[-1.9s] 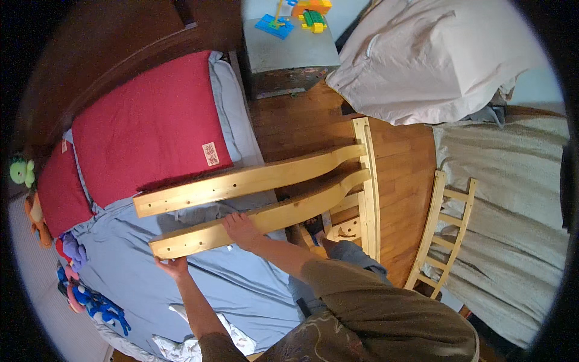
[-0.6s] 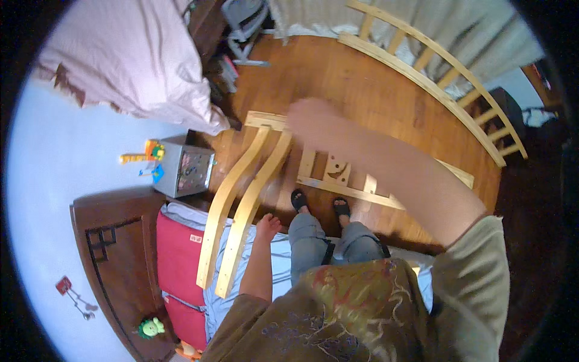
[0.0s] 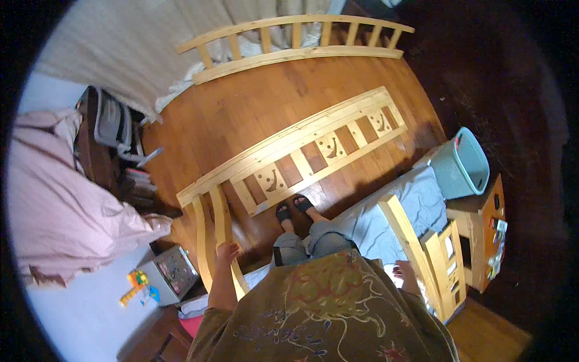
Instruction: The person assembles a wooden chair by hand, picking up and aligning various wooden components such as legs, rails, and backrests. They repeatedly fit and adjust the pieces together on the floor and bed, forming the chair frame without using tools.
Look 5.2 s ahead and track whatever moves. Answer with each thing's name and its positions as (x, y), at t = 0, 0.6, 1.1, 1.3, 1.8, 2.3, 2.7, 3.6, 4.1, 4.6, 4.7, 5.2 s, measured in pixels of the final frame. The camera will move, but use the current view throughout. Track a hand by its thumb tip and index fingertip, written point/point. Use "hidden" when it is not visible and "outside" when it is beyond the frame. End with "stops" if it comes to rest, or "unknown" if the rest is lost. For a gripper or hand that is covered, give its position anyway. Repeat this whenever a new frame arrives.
long wooden post with a knot and drilled holes: (436, 271) (436, 271) (436, 271) (436, 271) (436, 271) (440, 283) (440, 280) (437, 259) (435, 255) (435, 255) (436, 255) (440, 258)
long wooden post with a rounded end and drilled holes: (413, 249) (413, 249) (413, 249) (413, 249) (413, 249) (413, 249) (413, 249) (413, 249) (408, 273) (399, 272) stops
left hand: (229, 237)/(232, 239) (254, 195)/(256, 196) (308, 141)/(305, 142) (344, 111)/(340, 113) (411, 114)/(407, 113) (422, 145)/(418, 144) (424, 167)/(421, 165) (423, 218)/(425, 215) (420, 212)/(419, 210) (420, 210)/(417, 209) (421, 212)/(418, 210) (421, 216)/(419, 211)
right hand: (396, 262)/(395, 262) (384, 241)/(383, 243) (414, 211)/(413, 209) (405, 220)/(404, 218) (388, 223)/(383, 225) (428, 235)/(421, 256) (430, 237)/(424, 259) (418, 232)/(409, 251) (402, 256)/(396, 261) (389, 258)/(386, 263) stops

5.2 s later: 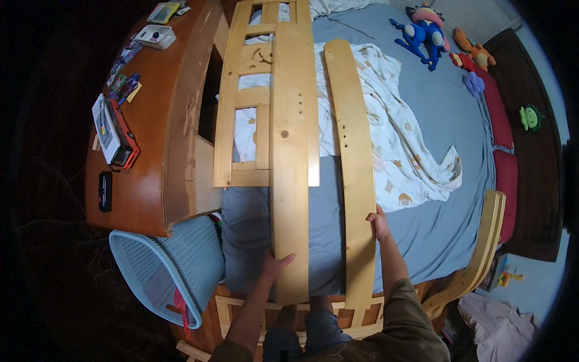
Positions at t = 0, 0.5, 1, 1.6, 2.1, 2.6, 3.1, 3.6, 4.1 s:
long wooden post with a knot and drilled holes: (290, 152) (312, 135) (334, 138) (340, 142) (340, 189) stops
short wooden panel with smiley cutout: (256, 62) (256, 62) (256, 62) (256, 62) (262, 65) (254, 61) (254, 86) (235, 157) (207, 322)
left hand: (294, 256)/(283, 248) (324, 265)/(303, 256) (346, 271)/(322, 259) (347, 266)/(329, 252) (312, 273)/(305, 266) (290, 255)/(286, 252) (269, 240)/(281, 237) (262, 304)/(272, 293) outside
right hand: (369, 220)/(369, 204) (303, 199)/(334, 180) (325, 198)/(350, 180) (331, 197)/(354, 179) (290, 185)/(289, 158) (292, 183)/(292, 156) (331, 243)/(335, 218) (342, 335)/(357, 299) outside

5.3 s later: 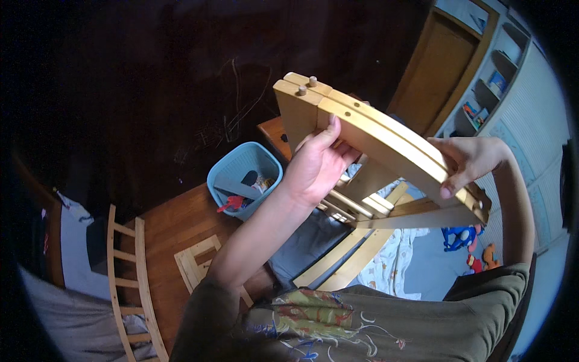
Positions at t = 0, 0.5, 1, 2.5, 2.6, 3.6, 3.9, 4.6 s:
short wooden panel with smiley cutout: (380, 186) (363, 168) (280, 206) (400, 145) (397, 145) (310, 147) (307, 147) (308, 153)
short wooden panel with smiley cutout: (355, 195) (341, 179) (260, 228) (255, 243) (255, 244) (255, 228) stops
left hand: (322, 116)/(336, 110) (336, 90)/(347, 93) (182, 181)/(219, 166) (138, 246)/(146, 226) (137, 246)/(145, 226) (128, 255)/(131, 238) (128, 253)/(131, 239) (129, 250)/(129, 236)
right hand: (435, 197)/(412, 159) (399, 165)/(412, 106) (272, 242)/(280, 205) (433, 51)/(427, 57) (430, 51)/(423, 55) (284, 43)/(288, 46) (282, 47)/(284, 51) (270, 76)/(285, 69)

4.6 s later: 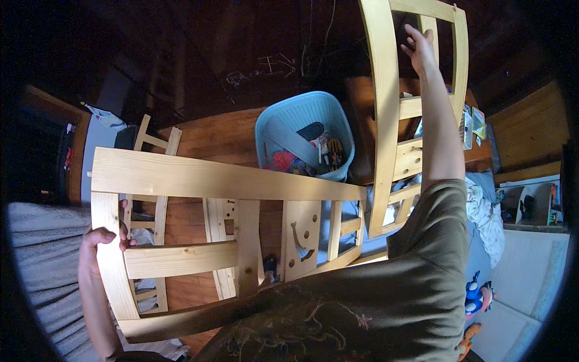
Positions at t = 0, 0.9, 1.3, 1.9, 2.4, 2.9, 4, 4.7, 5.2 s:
short wooden panel with smiley cutout: (409, 156) (440, 143) (439, 143) (421, 154) (430, 160) (465, 177) (448, 150) (376, 133) (376, 133)
short wooden panel with smiley cutout: (285, 243) (286, 238) (283, 237) (282, 240) (284, 238) (284, 237) (284, 240) (269, 238) (257, 252)
left hand: (107, 239)/(121, 202) (107, 241)/(117, 210) (108, 240)/(119, 211) (108, 239)/(120, 208) (107, 237)/(116, 210) (108, 235)/(115, 205) (105, 239)/(114, 211) (104, 246)/(117, 214) (93, 271)/(102, 233)
right hand: (405, 27)/(427, 29) (408, 90)/(431, 71) (399, 96)/(425, 81) (376, 116)/(410, 102) (393, 135)/(411, 133) (463, 134)/(478, 140) (421, 116)/(443, 124) (324, 211)/(309, 211) (318, 211)/(305, 212)

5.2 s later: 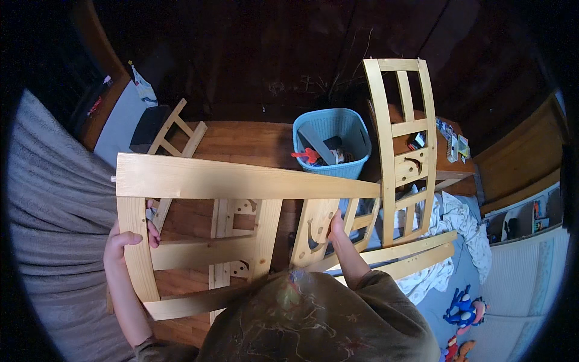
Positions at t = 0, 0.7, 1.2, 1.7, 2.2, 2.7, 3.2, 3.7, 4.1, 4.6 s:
short wooden panel with smiley cutout: (299, 233) (216, 240) (204, 242) (165, 233) (136, 222) (138, 215) (159, 196) (170, 178) (178, 155) (206, 157)
left hand: (135, 242)/(147, 202) (115, 285)/(110, 283) (137, 320)/(125, 328) (108, 296)/(94, 299) (99, 273)/(93, 271) (99, 219)/(90, 217) (111, 177)/(113, 172) (150, 148)/(150, 144) (168, 126)/(166, 117) (177, 118)/(172, 114)
right hand: (337, 208)/(324, 208) (268, 198)/(265, 204) (237, 182)/(235, 187) (207, 181)/(206, 184) (159, 197)/(166, 204) (186, 201)/(200, 197) (211, 213)/(214, 210) (188, 215)/(193, 212) (185, 195)/(192, 195) (207, 174)/(212, 174)

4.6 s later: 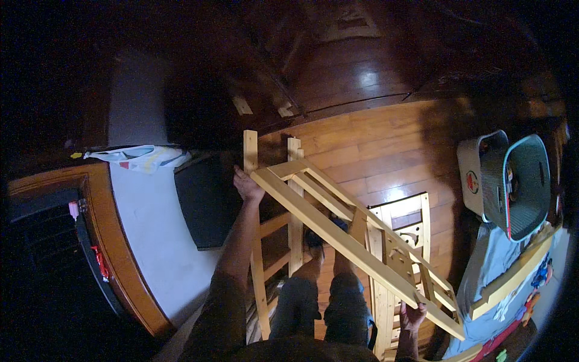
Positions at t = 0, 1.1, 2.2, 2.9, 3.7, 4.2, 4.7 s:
short wooden panel with smiley cutout: (380, 249) (379, 255) (396, 253) (386, 230) (381, 224) (375, 221) (370, 218)
ladder-like wooden rail: (274, 231) (272, 245) (283, 268) (279, 280) (274, 282) (278, 281) (279, 279)
left hand: (265, 173)/(246, 165) (260, 210)/(258, 210) (267, 277)/(262, 268) (264, 261)/(260, 256) (266, 262)/(265, 259) (267, 241)/(260, 235) (266, 222)/(262, 220)
right hand: (421, 305)/(420, 293) (423, 303)/(421, 292) (434, 310)/(444, 298) (432, 250)/(429, 239) (427, 242)/(424, 238) (354, 253)/(357, 232) (332, 247)/(334, 230)

